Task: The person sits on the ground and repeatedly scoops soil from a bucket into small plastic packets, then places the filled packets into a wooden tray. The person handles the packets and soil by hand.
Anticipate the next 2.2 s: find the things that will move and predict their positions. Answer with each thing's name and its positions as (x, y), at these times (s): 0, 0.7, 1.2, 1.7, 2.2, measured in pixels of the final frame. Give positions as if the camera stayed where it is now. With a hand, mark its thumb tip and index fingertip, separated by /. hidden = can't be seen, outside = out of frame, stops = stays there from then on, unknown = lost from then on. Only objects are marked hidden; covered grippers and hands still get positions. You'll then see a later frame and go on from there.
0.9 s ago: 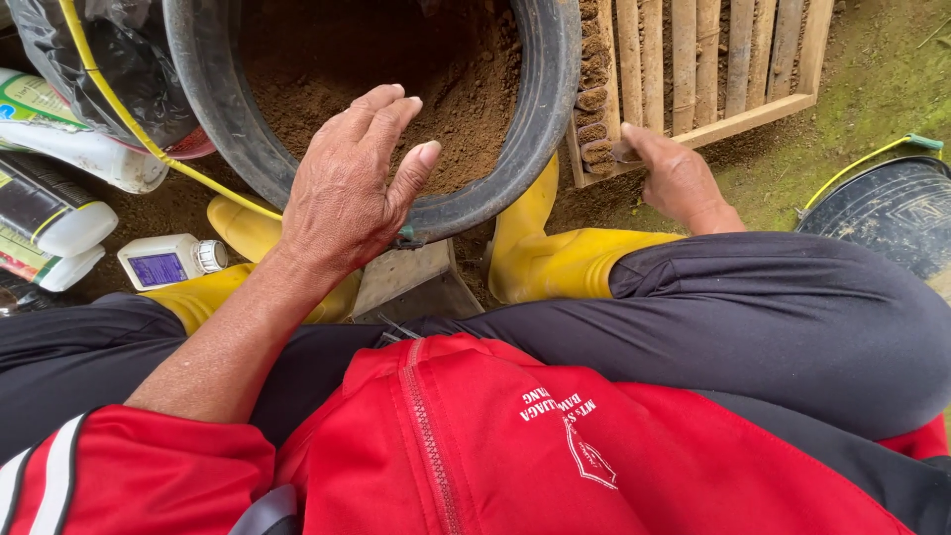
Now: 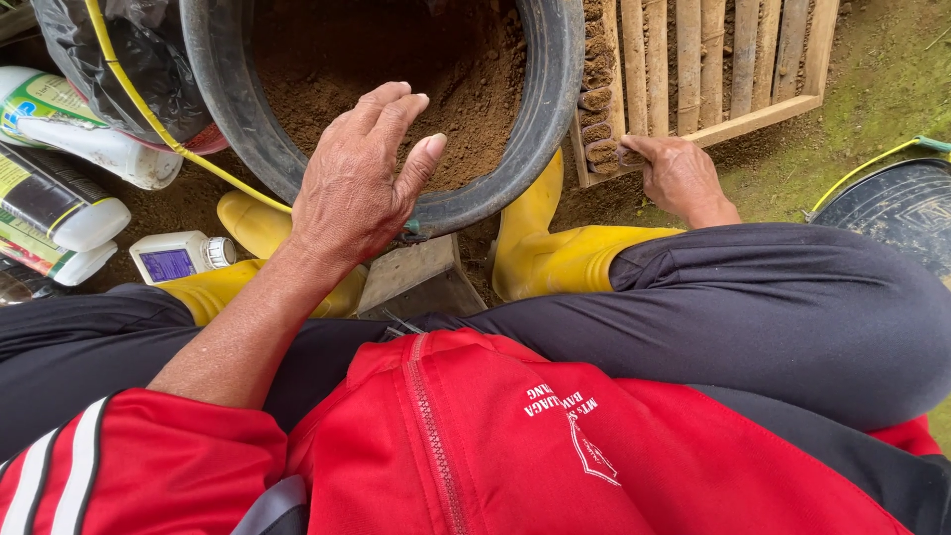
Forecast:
left hand: (437, 142)/(423, 100) (421, 143)/(430, 109) (406, 179)/(405, 136) (352, 150)/(347, 100) (318, 87)/(336, 56)
right hand: (655, 164)/(623, 136) (648, 142)/(662, 146) outside (438, 27)/outside outside

